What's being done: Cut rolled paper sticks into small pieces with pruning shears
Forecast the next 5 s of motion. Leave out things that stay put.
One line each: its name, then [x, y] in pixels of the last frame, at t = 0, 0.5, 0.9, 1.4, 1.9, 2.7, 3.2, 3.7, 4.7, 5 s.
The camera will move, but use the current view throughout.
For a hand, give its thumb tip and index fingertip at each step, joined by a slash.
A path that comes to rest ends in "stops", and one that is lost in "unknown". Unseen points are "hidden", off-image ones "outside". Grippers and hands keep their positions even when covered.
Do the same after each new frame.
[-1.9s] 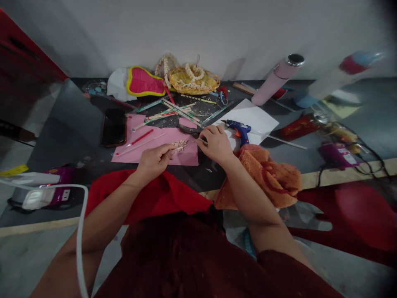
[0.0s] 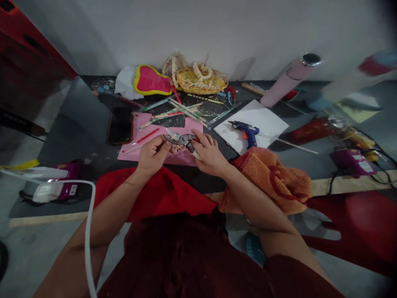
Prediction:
left hand: [172, 141]/[175, 145] [174, 142]/[176, 147] [172, 143]/[175, 147] [173, 143]/[174, 151] [173, 144]/[176, 148] [172, 145]/[177, 155] [173, 146]/[178, 152] [173, 146]/[177, 156] [172, 146]/[177, 153] [173, 146]/[176, 152]
right hand: [195, 156]/[188, 143] [194, 155]/[187, 144] [194, 156]/[188, 146] [191, 155]/[189, 135] stops

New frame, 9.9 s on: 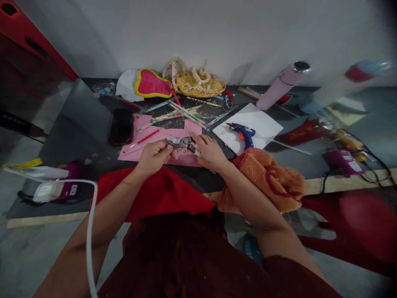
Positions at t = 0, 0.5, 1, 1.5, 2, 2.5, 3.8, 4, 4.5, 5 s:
pruning shears: [187, 143] [189, 146] [187, 142] [188, 144] [188, 148] [188, 143] [210, 134] stops
short rolled paper stick piece: [168, 144] [171, 149] [168, 141] [171, 145] [171, 151] [169, 143] [184, 152] [185, 153] [176, 145] [178, 144]
left hand: [174, 146]/[176, 155] [177, 151]/[177, 157] [173, 143]/[175, 150] [176, 146]/[177, 153] [175, 155]/[175, 160] [175, 146]/[175, 151] [180, 157]/[184, 154] [182, 158]/[185, 155] [176, 147]/[177, 148] [177, 149]/[181, 144]
right hand: [197, 153]/[189, 133] [196, 155]/[188, 134] [194, 151]/[189, 135] [195, 154]/[189, 133] [197, 157]/[187, 136] [199, 153]/[189, 134] [187, 150]/[186, 165] [188, 151]/[188, 165] [194, 146]/[192, 149] [202, 144]/[193, 140]

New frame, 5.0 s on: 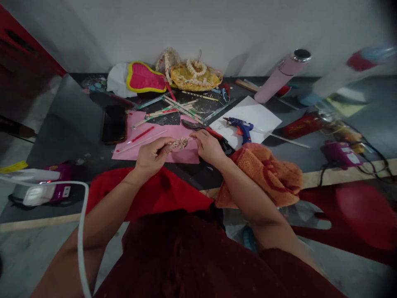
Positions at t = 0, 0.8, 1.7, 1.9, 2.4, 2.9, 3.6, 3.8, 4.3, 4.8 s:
pruning shears: [203, 129] [203, 129] [203, 129] [203, 129] [203, 129] [201, 129] [198, 124] [190, 133] [180, 139] [179, 139]
short rolled paper stick piece: [172, 142] [174, 143] [177, 146] [178, 147] [179, 147] [173, 142] [163, 135] [162, 135] [155, 132] [155, 134]
left hand: [172, 147]/[175, 141] [172, 147]/[176, 142] [175, 149]/[176, 147] [177, 150]/[178, 148] [176, 150]/[179, 149] [172, 146]/[173, 144] [163, 139]/[164, 137] [161, 137]/[161, 135] [157, 135]/[155, 132] [160, 138]/[158, 133]
right hand: [197, 140]/[189, 137] [199, 137]/[190, 133] [181, 153]/[178, 150] [183, 152]/[179, 151] [189, 146]/[183, 146] [202, 138]/[205, 135] [199, 146]/[199, 134] [196, 154]/[190, 145] [193, 156]/[183, 146] [193, 156]/[182, 145]

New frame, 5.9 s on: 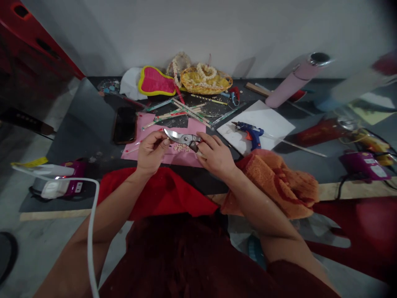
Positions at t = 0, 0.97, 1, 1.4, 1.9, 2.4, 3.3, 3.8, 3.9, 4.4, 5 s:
pruning shears: [189, 141] [208, 126] [209, 126] [213, 130] stops
short rolled paper stick piece: [167, 137] [169, 136] [169, 136] [170, 136] [172, 137] [176, 140] [183, 148] stops
left hand: [171, 141]/[169, 138] [171, 139]/[171, 136] [171, 139]/[171, 136] [171, 139]/[172, 136] [173, 140]/[173, 138] [176, 143]/[176, 140] [184, 152]/[186, 149] [185, 153]/[187, 152] stops
right hand: [198, 153]/[194, 148] [210, 139]/[213, 132] [210, 139]/[214, 133] [198, 149]/[189, 146] [189, 150]/[186, 145] [191, 150]/[188, 148] [189, 152]/[189, 149] [189, 153]/[187, 152] [189, 153]/[188, 153] stops

